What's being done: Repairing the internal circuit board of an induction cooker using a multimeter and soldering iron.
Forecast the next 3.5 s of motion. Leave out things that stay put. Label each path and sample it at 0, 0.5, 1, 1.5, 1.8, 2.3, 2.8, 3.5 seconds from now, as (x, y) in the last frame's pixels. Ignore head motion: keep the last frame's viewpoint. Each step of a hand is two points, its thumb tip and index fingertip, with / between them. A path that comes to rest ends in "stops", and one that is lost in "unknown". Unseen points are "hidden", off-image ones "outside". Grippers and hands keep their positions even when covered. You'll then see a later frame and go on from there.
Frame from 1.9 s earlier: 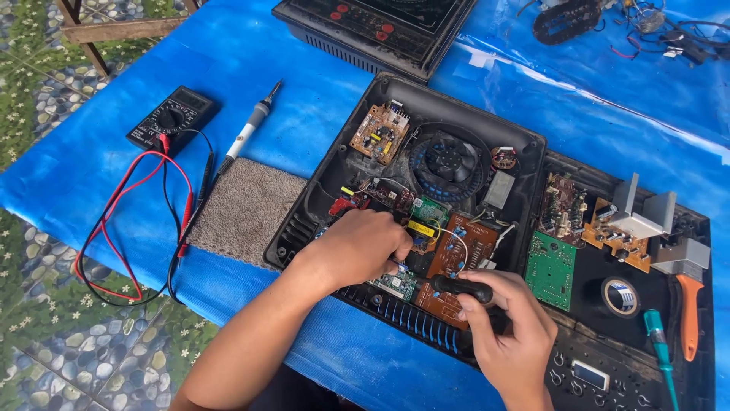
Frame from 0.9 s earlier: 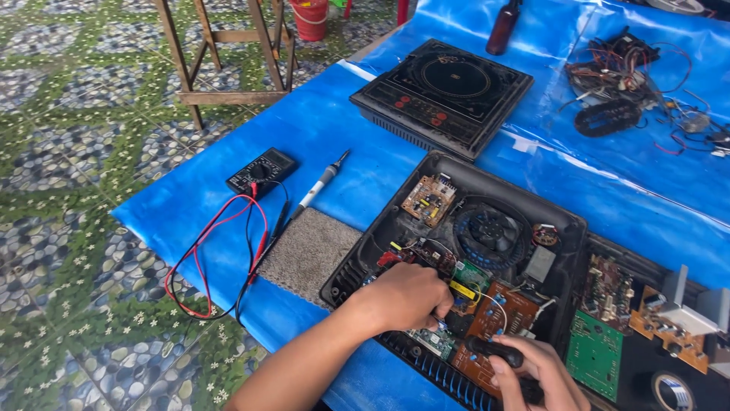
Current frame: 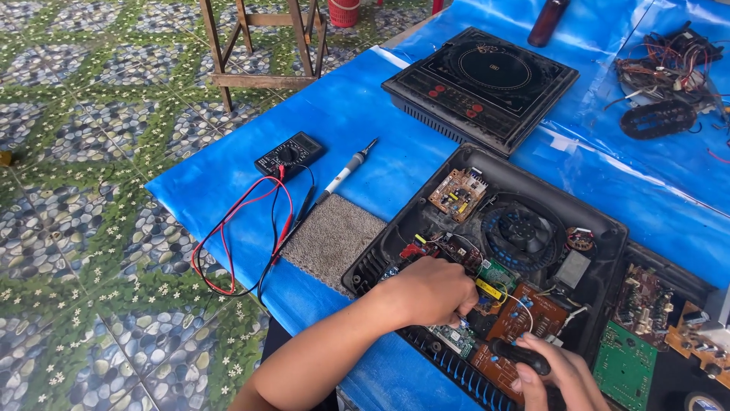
right hand: (525, 364)/(523, 330) (516, 375)/(525, 335) (503, 372)/(499, 352) (529, 366)/(530, 337) (528, 366)/(530, 328) (527, 366)/(528, 324) (526, 367)/(527, 329) (538, 327)/(519, 345)

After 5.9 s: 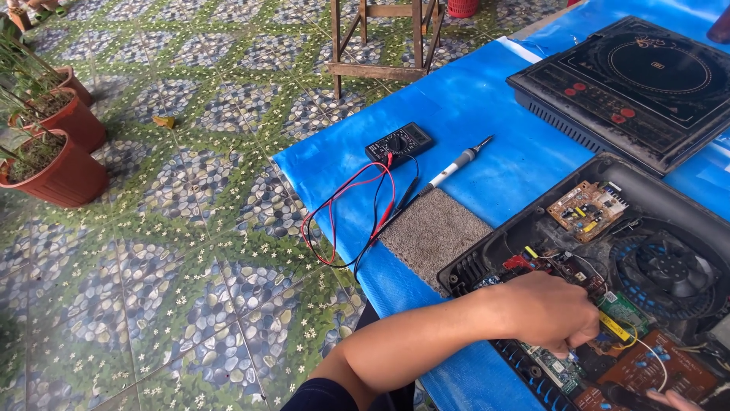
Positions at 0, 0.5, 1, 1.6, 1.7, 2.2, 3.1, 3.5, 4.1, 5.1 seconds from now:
black-handled screwdriver: hidden hidden (623, 398) (640, 397) (639, 399) (652, 395) (643, 390) stops

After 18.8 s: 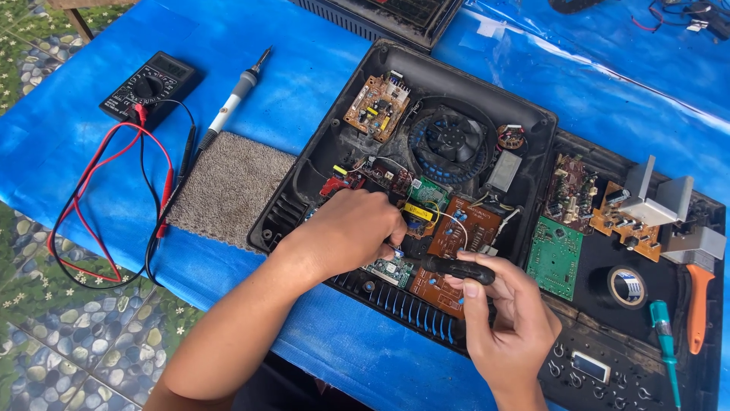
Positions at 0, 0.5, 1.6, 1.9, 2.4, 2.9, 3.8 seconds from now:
right hand: (468, 289)/(481, 258) (473, 288)/(487, 256) (461, 297)/(473, 268) (463, 299)/(474, 271) (466, 295)/(481, 268) (461, 293)/(475, 266) (466, 287)/(480, 261)

